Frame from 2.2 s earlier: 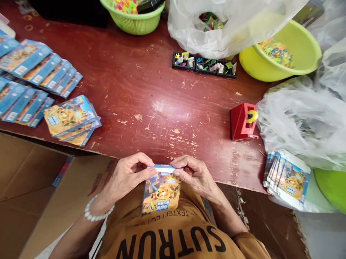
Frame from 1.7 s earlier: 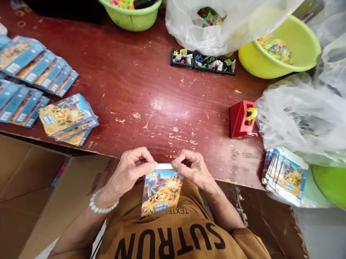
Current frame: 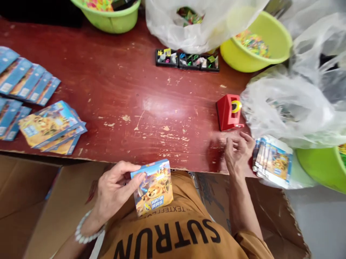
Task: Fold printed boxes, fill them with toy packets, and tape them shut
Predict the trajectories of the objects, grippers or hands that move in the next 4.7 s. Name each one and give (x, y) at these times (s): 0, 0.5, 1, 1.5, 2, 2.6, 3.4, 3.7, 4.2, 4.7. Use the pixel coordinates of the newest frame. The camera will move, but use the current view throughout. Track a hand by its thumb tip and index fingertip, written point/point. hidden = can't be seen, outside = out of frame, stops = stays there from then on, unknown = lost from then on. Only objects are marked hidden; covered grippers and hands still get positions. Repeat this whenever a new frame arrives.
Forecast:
printed blue and yellow toy box: (153, 188) (159, 149) (166, 144) (169, 143) (157, 139) (143, 140) (136, 135) (149, 141) (150, 147) (133, 140)
small black tray of toy packets: (167, 58) (167, 58) (167, 58) (167, 58) (167, 58) (160, 55) (170, 108) (171, 120) stops
left hand: (141, 174)/(140, 173) (152, 154)/(153, 146) (158, 154)/(176, 148) (158, 150)/(170, 141) (144, 145)/(140, 138) (134, 147)/(138, 131) (140, 146)/(126, 123) (147, 150)/(138, 126) (150, 153)/(143, 131) (143, 152)/(131, 124)

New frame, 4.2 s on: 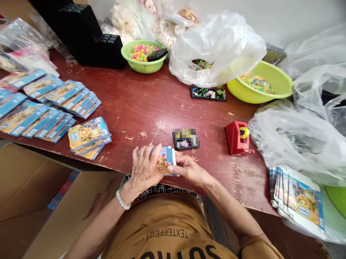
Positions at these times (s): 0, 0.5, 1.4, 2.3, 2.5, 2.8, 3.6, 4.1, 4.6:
printed blue and yellow toy box: (165, 160) (151, 152) (160, 150) (162, 170) (165, 176) (163, 186) (171, 189) (176, 150) (177, 149)
small black tray of toy packets: (186, 139) (183, 138) (175, 146) (161, 159) (164, 162) hidden hidden (176, 152) (176, 151)
left hand: (162, 166)/(160, 145) (157, 165)/(151, 138) (157, 162)/(157, 135) (164, 174)/(160, 160) (161, 179)/(147, 162) (157, 184)/(152, 177) (165, 178)/(160, 168) (168, 155)/(166, 148) (170, 153)/(169, 146)
right hand: (167, 165)/(161, 167) (185, 149)/(181, 129) (170, 164)/(169, 132) (170, 171)/(172, 151) (172, 174)/(177, 162) (171, 184)/(171, 169) (181, 175)/(181, 165) (187, 155)/(186, 142) (186, 153)/(192, 142)

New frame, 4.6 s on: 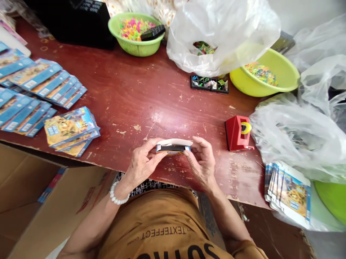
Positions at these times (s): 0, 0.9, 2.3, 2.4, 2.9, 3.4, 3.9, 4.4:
printed blue and yellow toy box: (174, 147) (171, 147) (165, 154) (166, 156) (168, 154) (167, 151) (171, 155) (170, 156)
left hand: (166, 151)/(165, 143) (162, 149)/(162, 149) (168, 151)/(167, 149) (168, 150)/(167, 148) (165, 141)/(167, 139) (165, 148)/(166, 144) (165, 148)/(165, 150) (165, 149)/(168, 148)
right hand: (184, 151)/(191, 139) (187, 154)/(181, 154) (173, 160)/(166, 142) (176, 155)/(166, 142) (175, 147)/(168, 139) (178, 153)/(168, 146) (180, 153)/(176, 153) (179, 158)/(173, 155)

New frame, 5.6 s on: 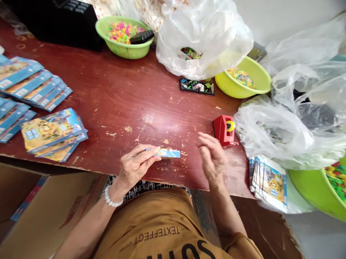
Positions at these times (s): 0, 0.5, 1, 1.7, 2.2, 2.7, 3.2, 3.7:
printed blue and yellow toy box: (167, 153) (175, 146) (176, 146) (175, 149) (180, 146) (179, 148) (177, 149) (182, 153)
left hand: (158, 154)/(160, 149) (167, 147)/(167, 145) (166, 146)/(166, 145) (168, 148)/(170, 148) (167, 154)/(174, 150) (166, 151)/(174, 144) (167, 152)/(172, 148) (170, 154)/(174, 150)
right hand: (204, 147)/(199, 138) (232, 137)/(231, 142) (231, 146)/(232, 151) (172, 151)/(168, 149) (174, 151)/(173, 142) (173, 151)/(179, 136) (177, 155)/(179, 144) (174, 159)/(174, 154)

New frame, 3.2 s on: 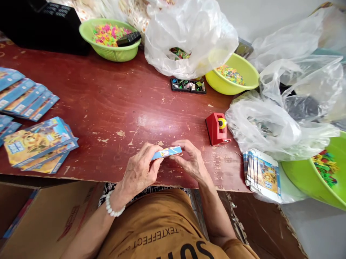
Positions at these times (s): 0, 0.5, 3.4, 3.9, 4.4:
printed blue and yellow toy box: (167, 153) (171, 156) (18, 142) stops
printed blue and yellow toy box: (268, 176) (268, 176) (268, 176) (268, 173) (295, 177)
right hand: (170, 157)/(172, 146) (167, 162)/(168, 156) (206, 162)/(202, 160) (264, 169)/(284, 175) (308, 180)/(310, 181)

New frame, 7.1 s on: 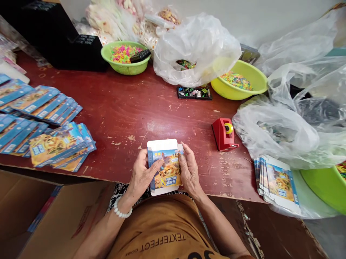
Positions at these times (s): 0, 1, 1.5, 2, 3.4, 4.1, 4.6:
printed blue and yellow toy box: (165, 168) (166, 187) (160, 195) (154, 203) (165, 195) (168, 192) (167, 190)
left hand: (164, 158)/(156, 152) (158, 170)/(158, 164) (162, 175)/(161, 175) (159, 174)/(156, 177) (166, 180)/(166, 182) (166, 177)/(165, 178) (161, 177)/(159, 177)
right hand: (180, 155)/(179, 143) (177, 167)/(176, 164) (174, 175)/(175, 176) (171, 173)/(175, 178) (173, 190)/(168, 175) (234, 139)/(237, 144) (221, 157)/(221, 159)

